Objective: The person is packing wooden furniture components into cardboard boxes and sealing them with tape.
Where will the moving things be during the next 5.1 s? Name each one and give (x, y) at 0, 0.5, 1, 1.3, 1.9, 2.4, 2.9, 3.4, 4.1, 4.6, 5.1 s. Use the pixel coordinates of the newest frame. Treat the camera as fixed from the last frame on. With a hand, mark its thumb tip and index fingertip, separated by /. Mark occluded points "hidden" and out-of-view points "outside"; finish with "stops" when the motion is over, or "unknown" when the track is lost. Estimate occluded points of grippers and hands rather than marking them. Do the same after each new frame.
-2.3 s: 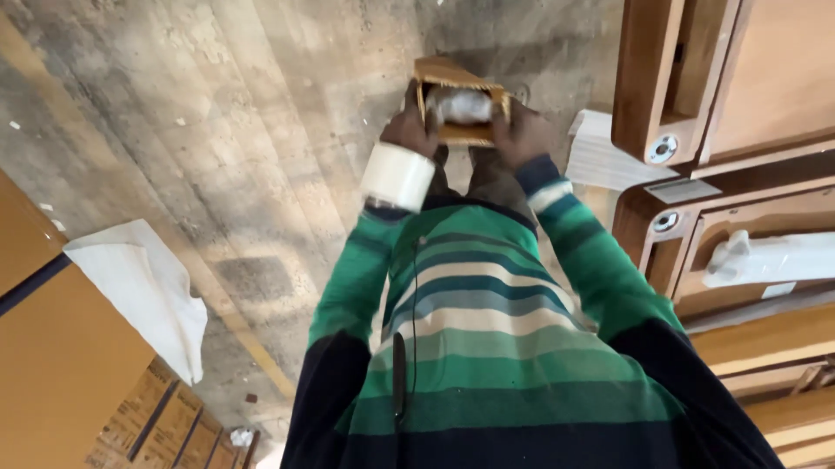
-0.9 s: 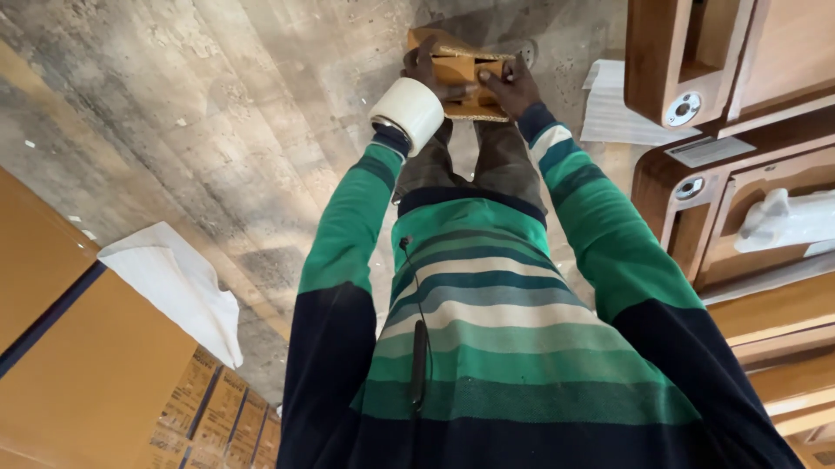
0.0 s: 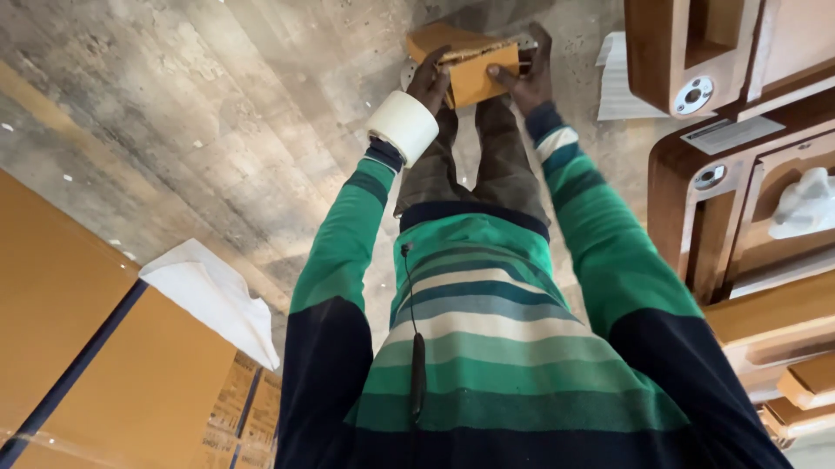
long brown cardboard box: (470, 68) (450, 65) (471, 67) (467, 57) (468, 69) (470, 61) (482, 58) (494, 54) (449, 63) (457, 80) (464, 84)
roll of packing tape: (403, 126) (392, 128) (411, 132) (407, 136) (421, 120) (422, 125) (425, 139) (437, 89) (455, 78) (475, 110) (485, 127)
left hand: (454, 68)/(445, 42) (453, 71)/(418, 39) (466, 88)/(451, 37) (454, 93)/(448, 38) (457, 70)/(452, 25) (463, 73)/(452, 24) (475, 87)/(468, 41) (457, 35)/(459, 9) (435, 64)/(428, 53) (451, 90)/(452, 85) (466, 98)/(460, 102)
right hand: (490, 70)/(512, 33) (460, 67)/(465, 36) (481, 59)/(479, 28) (489, 84)/(487, 23) (480, 77)/(468, 33) (473, 66)/(470, 16) (480, 54)/(477, 35) (442, 127)/(467, 55) (440, 117)/(486, 69) (457, 145)/(502, 102) (467, 160)/(512, 121)

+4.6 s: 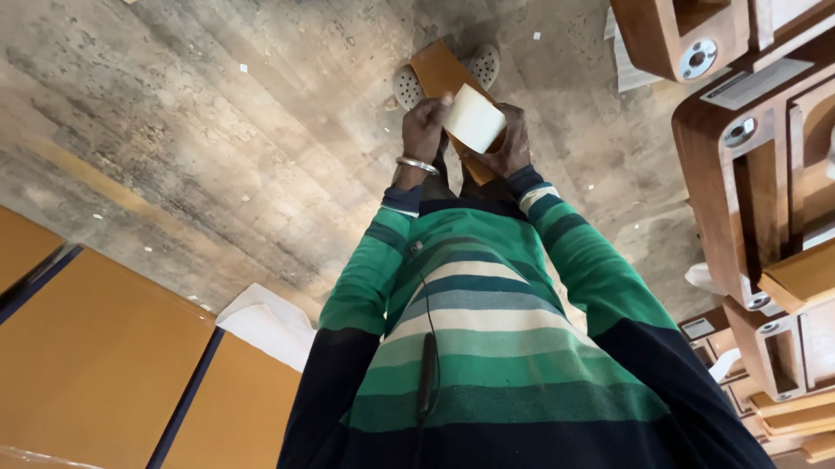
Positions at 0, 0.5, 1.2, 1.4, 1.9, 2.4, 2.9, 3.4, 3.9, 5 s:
long brown cardboard box: (451, 96) (458, 98) (477, 118) (476, 119) (472, 107) (476, 75) (476, 62) (477, 63) (470, 60) (444, 55)
roll of packing tape: (474, 119) (486, 132) (525, 193) (522, 192) (520, 186) (504, 119) (493, 109) (499, 129) (496, 86) (493, 119)
left hand: (448, 106)/(448, 101) (463, 110)/(459, 114) (482, 119)/(472, 122) (482, 125)/(473, 126) (512, 123)/(508, 98) (464, 105)/(461, 69) (461, 98)/(438, 48) (470, 88)/(445, 33) (492, 103)/(501, 77) (485, 85)/(483, 84)
right hand: (463, 153)/(496, 107) (476, 165)/(509, 121) (522, 181)/(523, 183) (517, 174)/(522, 181) (522, 177)/(529, 177) (508, 118)/(511, 114) (494, 94)/(494, 79) (501, 117)/(500, 115) (482, 103)/(485, 87) (492, 104)/(491, 91)

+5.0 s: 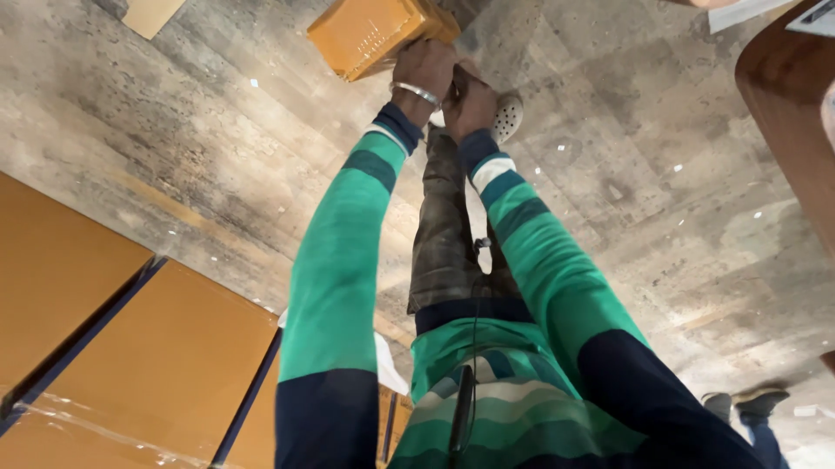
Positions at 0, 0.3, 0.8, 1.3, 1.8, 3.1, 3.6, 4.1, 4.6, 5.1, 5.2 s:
long brown cardboard box: (376, 31) (364, 28) (361, 57) (415, 34) (426, 60) (329, 314) (240, 201) (120, 49) outside hidden hidden
roll of packing tape: (450, 102) (480, 88) (381, 4) (506, 60) (450, 114) (404, 166) (266, 256) (343, 59) outside hidden hidden
left hand: (438, 59)/(437, 58) (430, 58)/(426, 65) (416, 81)/(439, 78) (409, 10)/outside (417, 10)/(431, 42) (307, 366)/(170, 327) unknown
right hand: (444, 83)/(442, 67) (471, 98)/(464, 88) (354, 51)/(335, 36) (520, 67)/(511, 63) (476, 85)/(487, 84) (394, 160)/(397, 139) (236, 242)/(221, 229) (359, 102)/outside unknown

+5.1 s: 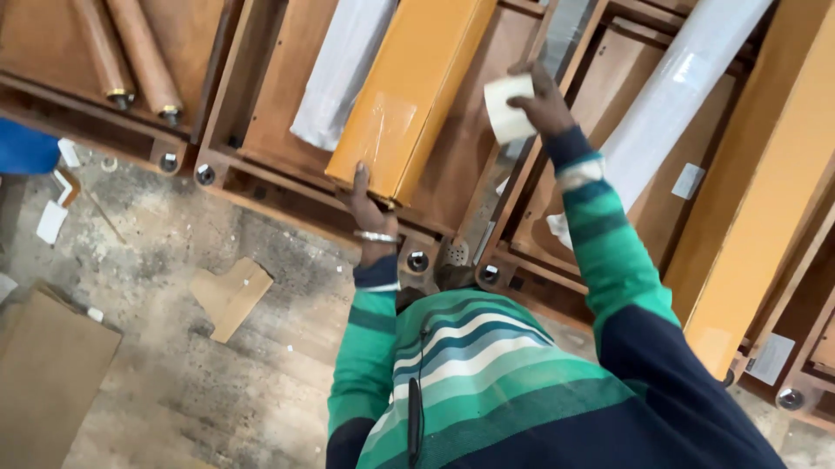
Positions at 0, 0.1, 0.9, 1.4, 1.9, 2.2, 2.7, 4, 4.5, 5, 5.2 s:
long brown cardboard box: (415, 85) (415, 76) (428, 53) stops
long brown cardboard box: (763, 195) (763, 195) (763, 195) (763, 195) (763, 195) (723, 252) (537, 240) (197, 339) (237, 293) (213, 295) (206, 301)
roll of packing tape: (511, 108) (523, 126) (497, 226) (469, 224) (390, 273) (358, 299) (319, 352) (224, 424) (263, 361) (246, 354) (241, 350)
white-wrapped bundle of furniture legs: (342, 68) (342, 68) (342, 68) (342, 68) (342, 68) (342, 68) (342, 68) (342, 68) (340, 85) (338, 102) (337, 109)
left hand: (362, 167)/(347, 160) (373, 140)/(356, 135) (480, 241)/(493, 223) (482, 234)/(488, 213) (430, 211)/(428, 178) (398, 226)/(399, 209) (369, 301)/(362, 230) (214, 351)/(210, 344) (246, 311)/(243, 311) (234, 315)/(237, 318) (237, 307)/(244, 316)
right hand: (511, 103)/(515, 74) (524, 125)/(528, 94) (499, 225)/(499, 222) (513, 220)/(524, 170) (678, 206)/(755, 195) (751, 236)/(746, 240) (574, 250)/(586, 207) (273, 283)/(240, 252) unknown

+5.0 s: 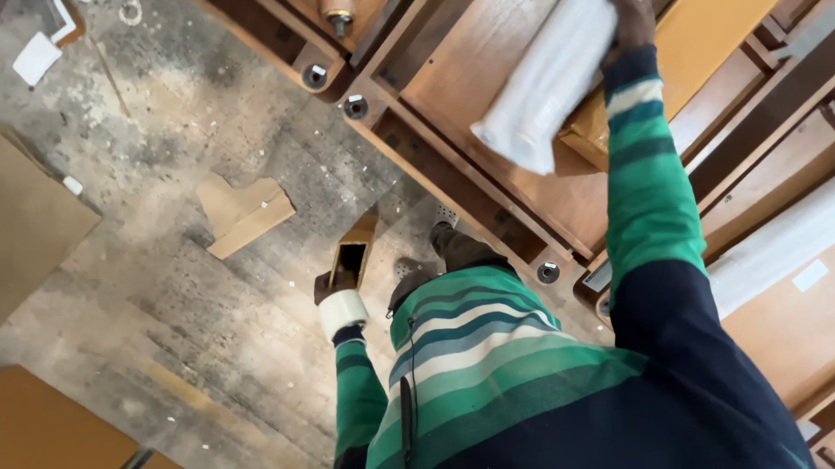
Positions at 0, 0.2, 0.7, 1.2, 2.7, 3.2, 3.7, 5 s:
long brown cardboard box: (352, 254) (360, 261) (348, 258) (345, 267) (345, 278) (385, 258) (412, 242) (450, 277)
roll of packing tape: (342, 313) (343, 310) (356, 302) (381, 302) (361, 309) (348, 313) (293, 323) (260, 402)
white-wrapped bundle of furniture legs: (592, 109) (572, 114) (458, 276) (502, 320) (359, 272) (386, 260) (415, 245) (462, 291)
left hand: (338, 270)/(336, 272) (349, 265)/(348, 274) (359, 265)/(358, 268) (388, 275)/(372, 260) (375, 292)/(367, 271) (373, 272)/(366, 257) (327, 272)/(320, 250) (280, 422)/(291, 414)

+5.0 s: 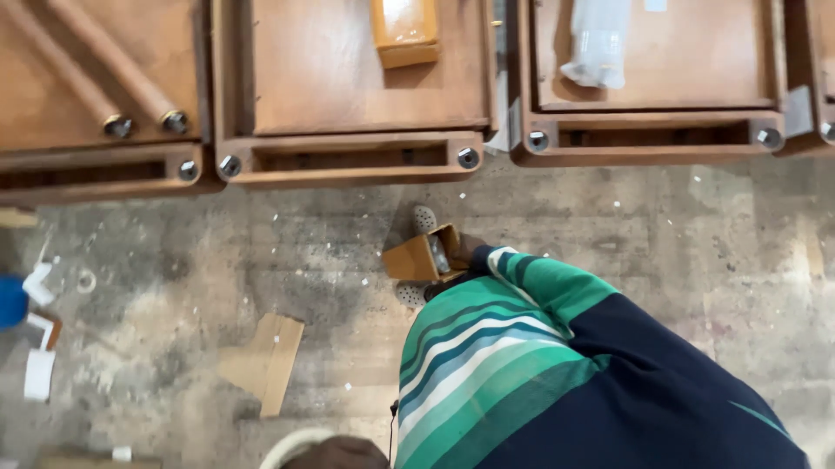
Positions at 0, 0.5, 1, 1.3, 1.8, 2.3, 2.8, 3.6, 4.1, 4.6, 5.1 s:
long brown cardboard box: (427, 255) (424, 259) (419, 262) (386, 263) (377, 269) (363, 274) (363, 270) (373, 259) (370, 258) stops
roll of packing tape: (303, 448) (327, 399) (344, 363) (352, 346) (401, 332) (397, 328) (396, 320) (383, 302) (382, 307) stops
white-wrapped bundle of furniture legs: (440, 254) (430, 258) (429, 260) (390, 262) (389, 270) (375, 275) (366, 272) hidden hidden hidden hidden
right hand: (445, 255)/(445, 240) (442, 261)/(437, 241) (434, 251)/(432, 243) (409, 263)/(408, 241) (384, 249)/(381, 234) (380, 252)/(372, 244) (368, 254)/(366, 245) (387, 247)/(373, 230) (403, 251)/(366, 237) (380, 256)/(369, 249) (382, 257)/(370, 250)

